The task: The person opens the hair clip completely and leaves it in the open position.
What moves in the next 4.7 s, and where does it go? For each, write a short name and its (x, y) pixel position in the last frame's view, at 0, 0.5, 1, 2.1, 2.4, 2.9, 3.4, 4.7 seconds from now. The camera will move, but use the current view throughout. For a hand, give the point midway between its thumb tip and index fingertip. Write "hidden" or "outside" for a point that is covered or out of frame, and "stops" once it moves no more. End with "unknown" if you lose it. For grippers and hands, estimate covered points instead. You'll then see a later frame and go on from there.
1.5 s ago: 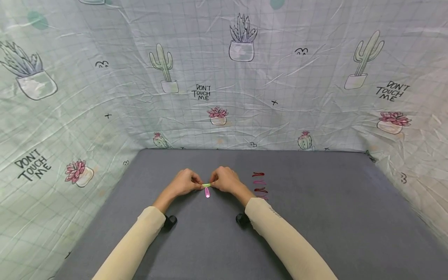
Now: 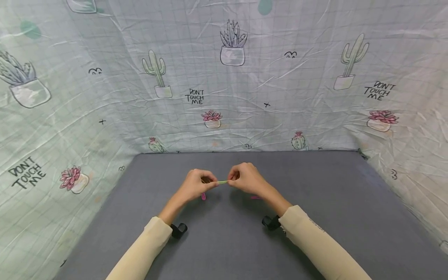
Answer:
light green snap hair clip: (223, 182) (240, 185) (248, 190) (251, 190) (251, 191) (250, 189) (249, 187) (242, 182)
left hand: (217, 185) (233, 187) (243, 192) (245, 193) (245, 194) (244, 193) (242, 191) (236, 186)
right hand: (227, 183) (243, 186) (253, 193) (256, 195) (256, 196) (255, 195) (254, 192) (247, 185)

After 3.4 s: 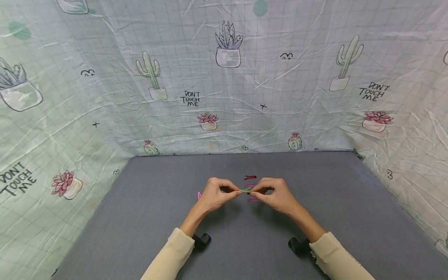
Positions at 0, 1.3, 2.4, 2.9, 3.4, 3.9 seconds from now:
light green snap hair clip: (246, 190) (239, 184) (233, 182) (233, 182) (231, 180) hidden
left hand: (239, 194) (233, 188) (227, 183) (227, 184) (223, 183) (205, 186)
right hand: (251, 194) (244, 187) (237, 184) (237, 184) (233, 182) (217, 185)

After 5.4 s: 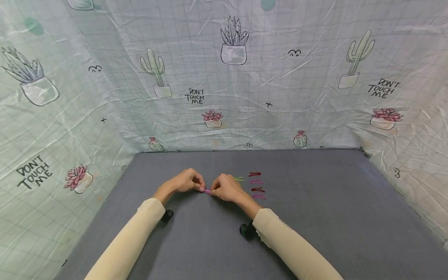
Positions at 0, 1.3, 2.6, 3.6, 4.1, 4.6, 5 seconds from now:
pink snap hair clip: (208, 191) (236, 189) (255, 191) stops
left hand: (202, 191) (229, 190) (249, 193) stops
right hand: (209, 194) (239, 191) (258, 195) stops

